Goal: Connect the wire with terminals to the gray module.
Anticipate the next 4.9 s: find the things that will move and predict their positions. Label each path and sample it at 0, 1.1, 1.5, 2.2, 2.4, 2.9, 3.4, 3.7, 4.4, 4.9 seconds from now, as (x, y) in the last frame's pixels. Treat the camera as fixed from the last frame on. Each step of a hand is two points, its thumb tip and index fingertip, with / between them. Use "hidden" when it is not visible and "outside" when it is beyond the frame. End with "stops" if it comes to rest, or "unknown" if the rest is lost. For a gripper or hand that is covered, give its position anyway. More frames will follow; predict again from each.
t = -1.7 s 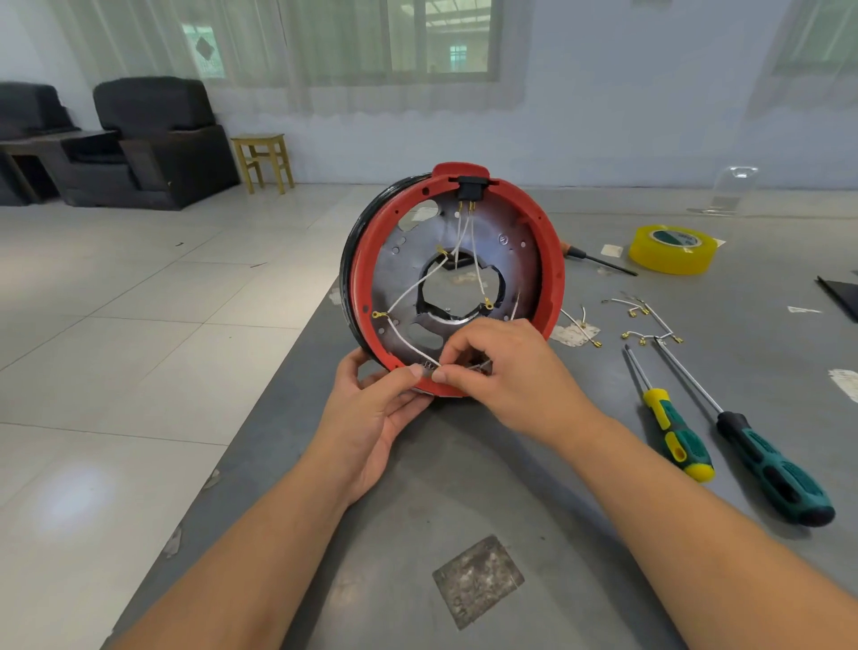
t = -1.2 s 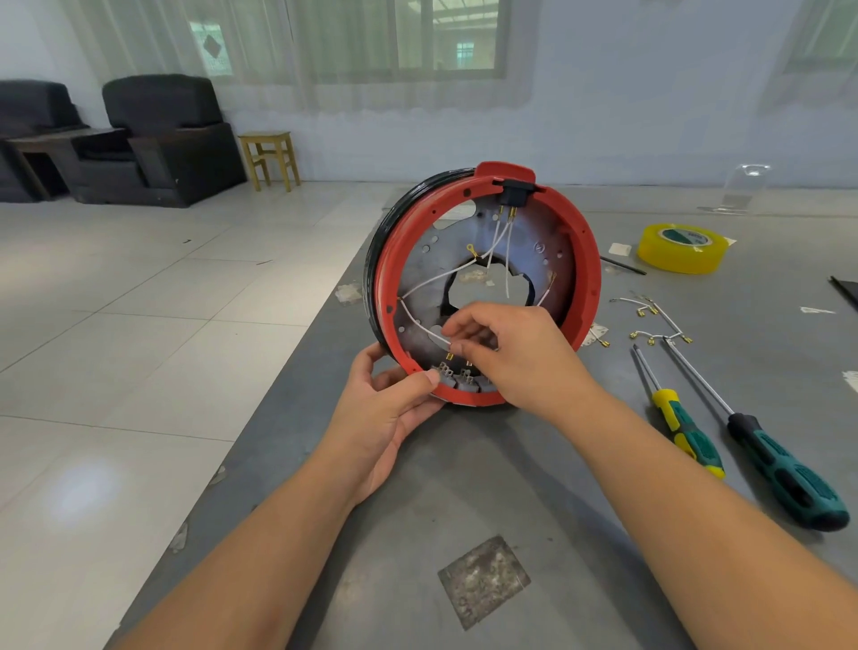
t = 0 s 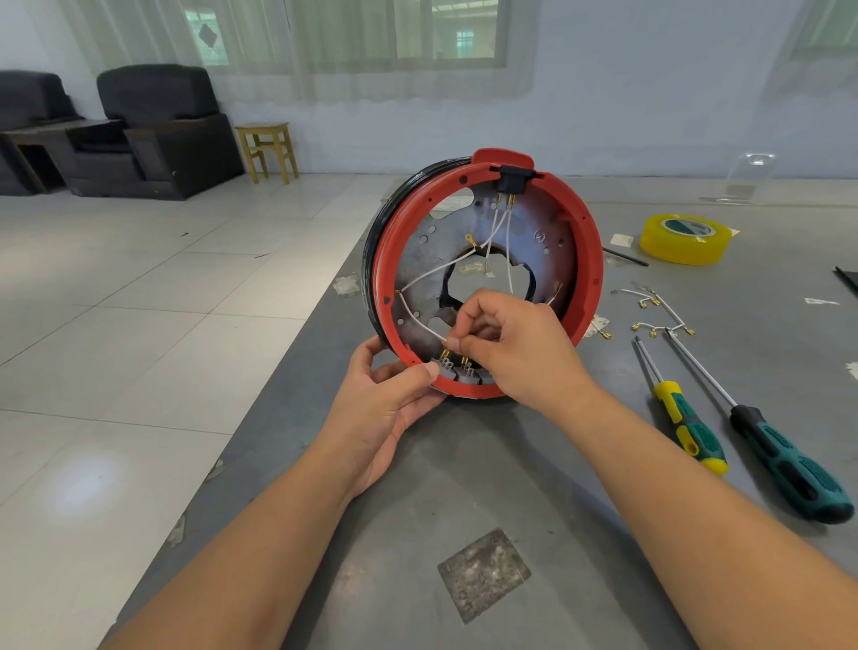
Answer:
round red and black cooker housing: (484, 275) (484, 273) (477, 272) (478, 271) (478, 270) (477, 270) (475, 270) (473, 271) (474, 271) (466, 269)
right hand: (451, 341)/(460, 335) (458, 340)/(453, 330) (470, 337)/(464, 342) (466, 337)/(464, 343) (464, 335)/(462, 341) (466, 332)/(464, 339) (467, 336)/(464, 343) (466, 341)/(463, 348) (463, 344)/(461, 352) (469, 330)/(454, 337)

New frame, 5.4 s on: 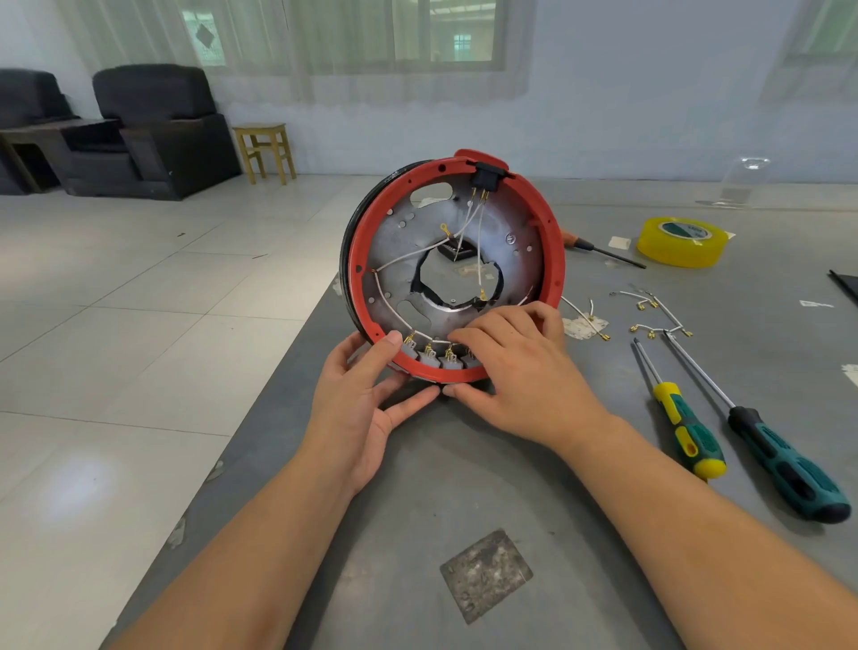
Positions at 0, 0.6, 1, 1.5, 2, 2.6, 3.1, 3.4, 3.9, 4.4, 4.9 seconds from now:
round red and black cooker housing: (453, 268) (448, 272) (473, 277) (473, 274) (477, 276) (474, 275) (472, 274) (472, 275) (473, 272) (459, 273) (478, 275)
white wire harness with several terminals: (441, 340) (422, 343) (440, 347) (441, 346) (443, 342) (442, 343) (438, 346) stops
left hand: (402, 338)/(385, 332) (416, 350)/(408, 338) (428, 357)/(399, 333) (423, 355)/(403, 333) (428, 359)/(400, 334) (428, 361)/(400, 338) (427, 360)/(401, 338) (427, 361)/(402, 339) (424, 351)/(400, 328) (394, 330)/(396, 324) (415, 350)/(408, 346)
right hand: (447, 383)/(459, 340) (423, 383)/(441, 350) (455, 342)/(451, 347) (453, 342)/(451, 350) (461, 337)/(454, 347) (458, 338)/(447, 347) (454, 340)/(445, 350) (450, 340)/(445, 351) (460, 340)/(443, 346) (446, 346)/(441, 347) (447, 346)/(445, 349)

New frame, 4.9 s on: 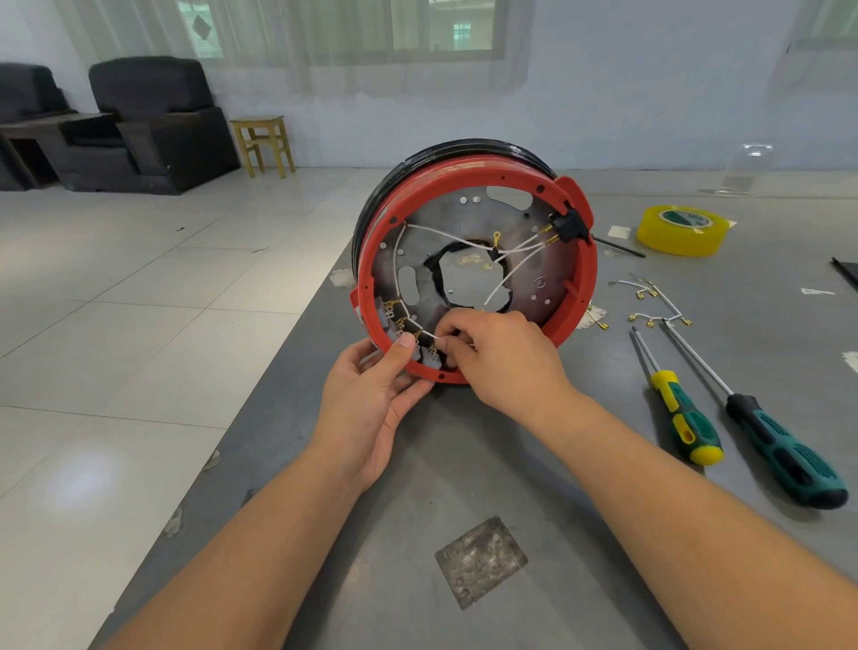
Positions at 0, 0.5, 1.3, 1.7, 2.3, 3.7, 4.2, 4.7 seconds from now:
round red and black cooker housing: (473, 263) (475, 261) (474, 261) (480, 263) (490, 263) (429, 257) (418, 262) (432, 264)
left hand: (411, 339)/(404, 335) (410, 334)/(396, 338) (414, 336)/(398, 340) (422, 340)/(401, 340) (427, 339)/(404, 339) (404, 335)/(426, 353) stops
right hand: (443, 334)/(441, 338) (448, 327)/(449, 329) (448, 326)/(447, 333) (455, 326)/(447, 334) (450, 329)/(450, 334) (436, 355)/(462, 343) (437, 354)/(454, 333) (444, 360)/(464, 349)

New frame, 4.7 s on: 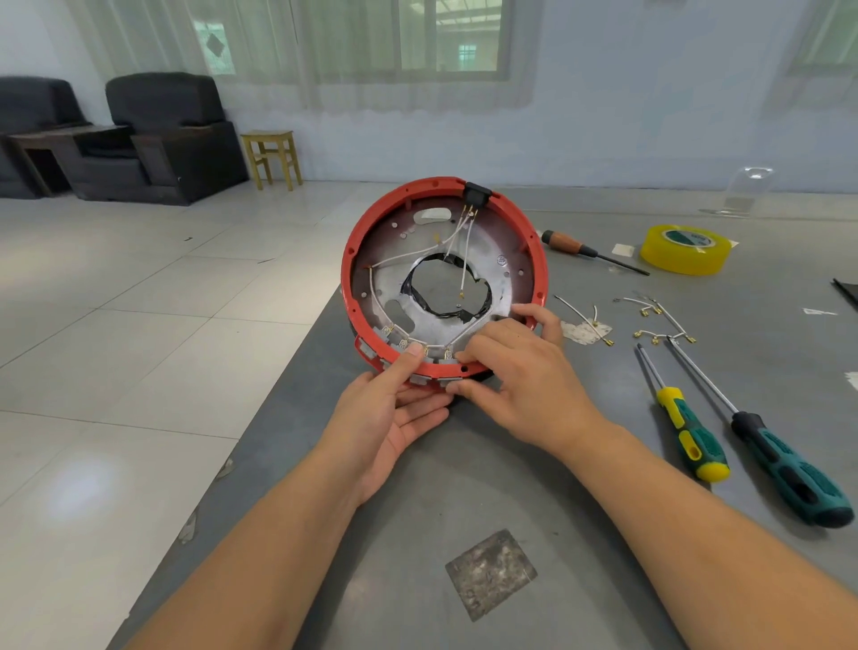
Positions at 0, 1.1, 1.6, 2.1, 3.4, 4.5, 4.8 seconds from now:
round red and black cooker housing: (444, 280) (435, 272) (442, 266) (432, 270) (390, 272) (399, 271) (397, 270)
white wire harness with several terminals: (434, 346) (442, 336) (459, 329) (451, 327) (411, 327) stops
long white wire with brass terminals: (583, 316) (583, 316) (584, 310) (595, 324) (526, 338) (499, 343) (507, 338)
left hand: (421, 343)/(436, 368) (431, 341)/(396, 341) (444, 332)/(404, 333) (438, 334)/(405, 338) (395, 333)/(368, 336) stops
right hand: (454, 374)/(473, 363) (508, 349)/(514, 288) (574, 347)/(587, 326) (576, 358)/(559, 351) (484, 365)/(503, 362) (529, 374)/(525, 358) (539, 367)/(530, 355)

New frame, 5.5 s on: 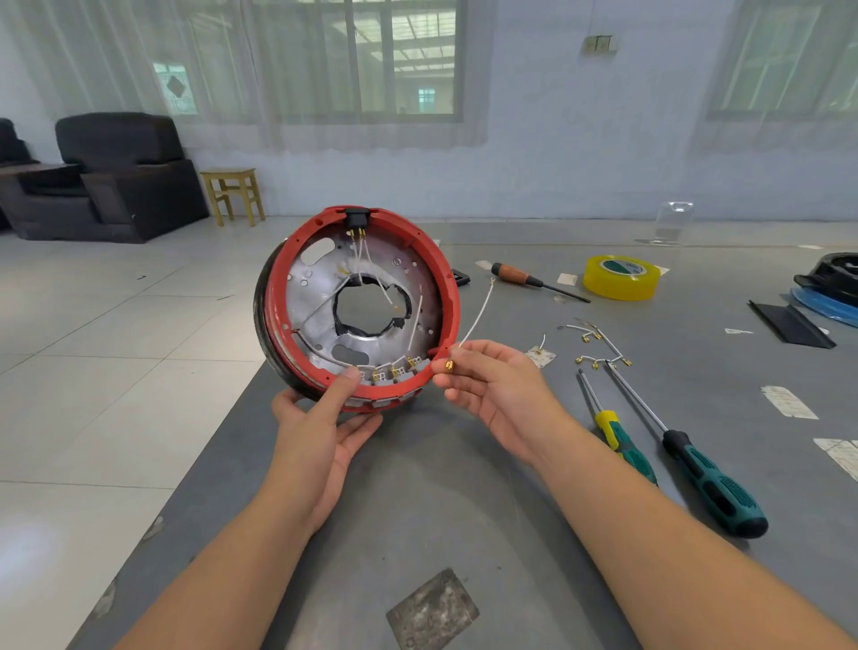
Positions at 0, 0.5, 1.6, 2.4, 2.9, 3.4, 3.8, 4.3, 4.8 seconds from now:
round red and black cooker housing: (358, 307) (386, 310) (412, 312) (410, 316) (419, 315) (422, 315) stops
white wire harness with several terminals: (374, 367) (392, 374) (397, 376) (401, 384) (396, 382) stops
long white wire with brass terminals: (479, 316) (480, 332) (468, 331) (456, 332) (452, 328) (434, 331) (432, 333) (431, 332) (433, 339)
left hand: (359, 369)/(326, 372) (372, 377)/(338, 367) (392, 384)/(356, 367) (385, 393)/(357, 373) (392, 402)/(366, 375) (397, 409)/(370, 378) stops
right hand: (449, 349)/(448, 352) (434, 366)/(440, 353) (416, 366)/(423, 356) (404, 366)/(412, 358) (406, 369)/(417, 354) (405, 378)/(416, 351) (403, 382)/(414, 355) (401, 382)/(405, 369) (402, 383)/(406, 383)

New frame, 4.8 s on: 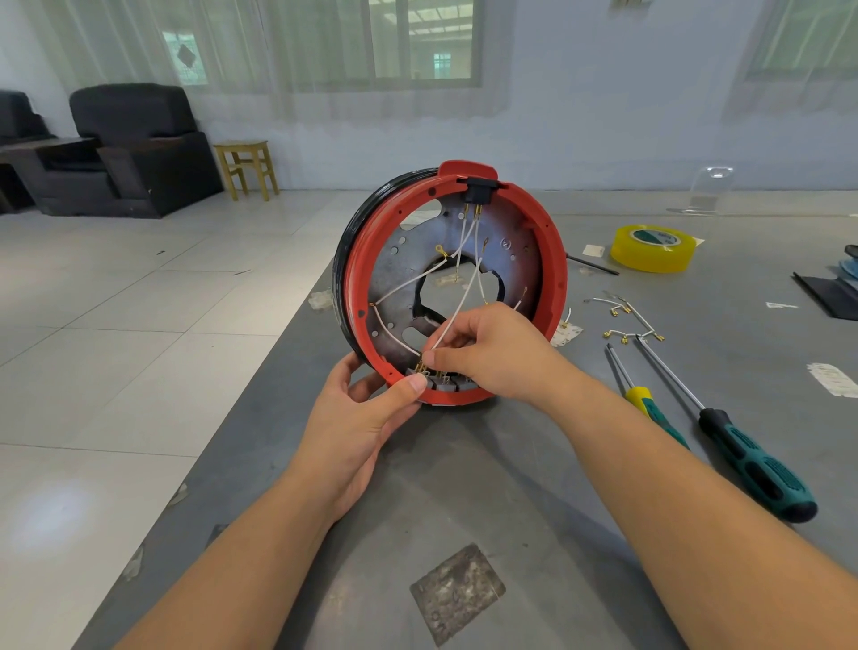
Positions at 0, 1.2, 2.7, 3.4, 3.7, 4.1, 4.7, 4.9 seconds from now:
round red and black cooker housing: (450, 285) (446, 284) (409, 277) (378, 280) stops
white wire harness with several terminals: (414, 352) (413, 351) (406, 353) (388, 348) stops
long white wire with brass terminals: (457, 310) (452, 304) (411, 298) (388, 292) (392, 292) (390, 292) stops
short white wire with brass terminals: (568, 316) (568, 316) (568, 316) (572, 312) (557, 312) (474, 354) (443, 392) (444, 397)
left hand: (423, 385)/(390, 349) (422, 382)/(382, 348) (417, 382)/(358, 342) (398, 367)/(328, 343) stops
right hand: (424, 355)/(428, 355) (427, 355)/(425, 345) (428, 387)/(429, 355) (500, 341)/(545, 315) (501, 340)/(541, 324) (490, 374)/(481, 378) (468, 393)/(466, 388) (467, 389)/(466, 394)

